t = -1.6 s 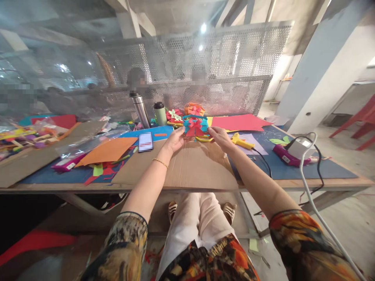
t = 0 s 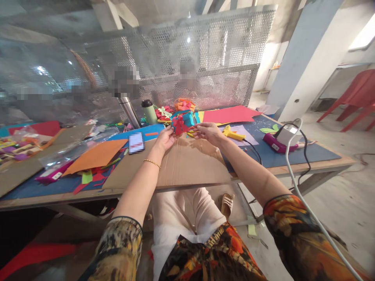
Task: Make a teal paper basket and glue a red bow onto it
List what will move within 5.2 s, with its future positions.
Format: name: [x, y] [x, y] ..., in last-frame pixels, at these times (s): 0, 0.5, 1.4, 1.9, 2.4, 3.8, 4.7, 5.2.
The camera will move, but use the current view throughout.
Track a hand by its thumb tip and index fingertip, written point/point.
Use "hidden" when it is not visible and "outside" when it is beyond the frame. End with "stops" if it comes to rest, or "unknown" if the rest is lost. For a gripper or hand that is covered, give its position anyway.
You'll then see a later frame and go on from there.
left hand: [175, 128]/[175, 124] [175, 128]/[176, 121] [177, 128]/[177, 122] [175, 127]/[175, 120] [177, 127]/[177, 120] [182, 125]/[182, 123] [180, 120]/[183, 124] [181, 126]/[181, 123]

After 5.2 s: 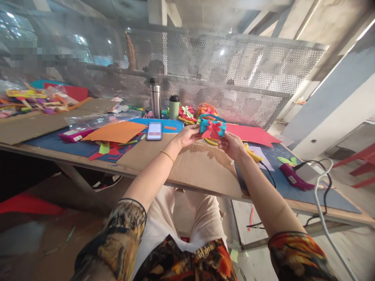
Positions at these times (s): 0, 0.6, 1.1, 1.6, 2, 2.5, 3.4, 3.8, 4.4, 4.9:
left hand: [203, 129]/[204, 126] [198, 132]/[201, 126] [198, 132]/[199, 126] [200, 133]/[201, 128] [198, 133]/[199, 127] [198, 133]/[199, 127] [195, 130]/[195, 124] [195, 131]/[195, 124] [198, 130]/[196, 129] [199, 120]/[201, 127]
right hand: [219, 129]/[220, 134] [219, 131]/[220, 130] [219, 129]/[218, 131] [223, 121]/[222, 132] [222, 123]/[218, 132] [220, 123]/[220, 133] [216, 128]/[219, 132] [215, 129]/[217, 135] [215, 132]/[219, 136] [216, 135]/[220, 138]

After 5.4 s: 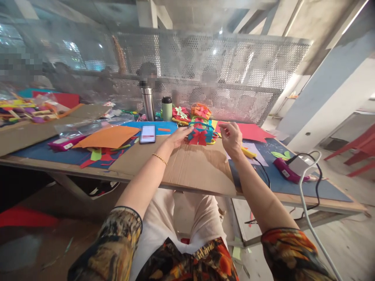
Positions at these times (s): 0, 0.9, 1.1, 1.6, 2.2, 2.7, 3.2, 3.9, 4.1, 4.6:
teal paper basket with red bow: [200, 134] [201, 140] [201, 141] [200, 135] [200, 137] [200, 136] [200, 128] [202, 131] [206, 127] [213, 123]
left hand: [196, 125]/[195, 132] [200, 129]/[199, 136] [199, 129]/[199, 137] [194, 125]/[194, 131] [196, 128]/[195, 133] [193, 128]/[194, 132] [190, 121]/[190, 125] [196, 120]/[197, 129] [191, 114]/[202, 125] [203, 125]/[209, 114]
right hand: [219, 129]/[216, 128] [204, 135]/[201, 136] [204, 135]/[201, 136] [216, 126]/[214, 131] [208, 128]/[207, 138] [209, 127]/[207, 136] [210, 125]/[208, 134] [209, 134]/[208, 132] [213, 131]/[212, 129] [215, 131]/[216, 132]

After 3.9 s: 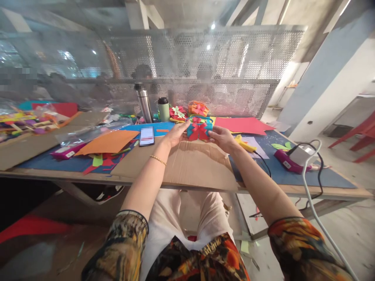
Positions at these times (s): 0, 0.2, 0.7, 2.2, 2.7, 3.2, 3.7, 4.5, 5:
teal paper basket with red bow: [200, 129] [204, 124] [210, 120] [210, 124] [208, 124] [208, 125] [209, 122] stops
left hand: [193, 119]/[195, 127] [188, 113]/[199, 122] [199, 123]/[206, 112] [209, 135]/[214, 115] [206, 130]/[212, 118] [205, 126]/[211, 120] [206, 122]/[204, 118] [204, 122]/[200, 124] [197, 126]/[195, 127]
right hand: [207, 132]/[206, 130] [211, 128]/[210, 127] [213, 128]/[214, 129] [211, 128]/[213, 129] [210, 129]/[212, 130] [211, 130]/[211, 130] [213, 128]/[215, 127] [212, 125]/[213, 126] [218, 121]/[220, 120]

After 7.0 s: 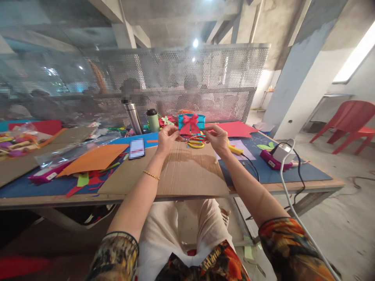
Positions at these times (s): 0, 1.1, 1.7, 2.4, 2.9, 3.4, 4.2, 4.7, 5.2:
teal paper basket with red bow: [191, 124] [189, 133] [189, 143] [190, 136] [185, 130] [183, 133] [184, 136] [183, 135] [179, 130]
left hand: [183, 129]/[178, 131] [183, 136]/[178, 138] [184, 148]/[179, 147] [184, 145]/[179, 142] [182, 137]/[175, 136] [180, 139]/[174, 138] [180, 141]/[176, 140] [180, 141]/[176, 141] [174, 136]/[170, 135]
right hand: [201, 130]/[204, 131] [195, 138]/[201, 139] [198, 147]/[199, 149] [201, 143]/[199, 145] [204, 135]/[203, 137] [192, 122]/[193, 127] [185, 123]/[191, 130] [184, 126]/[191, 130] unknown

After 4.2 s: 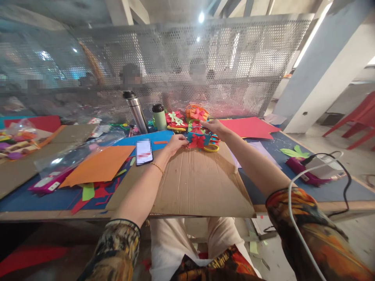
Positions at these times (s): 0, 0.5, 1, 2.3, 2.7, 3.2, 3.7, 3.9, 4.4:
teal paper basket with red bow: [198, 140] [197, 139] [192, 132] [199, 129] stops
left hand: [191, 143]/[186, 142] [191, 143]/[186, 142] [184, 137]/[179, 136] unknown

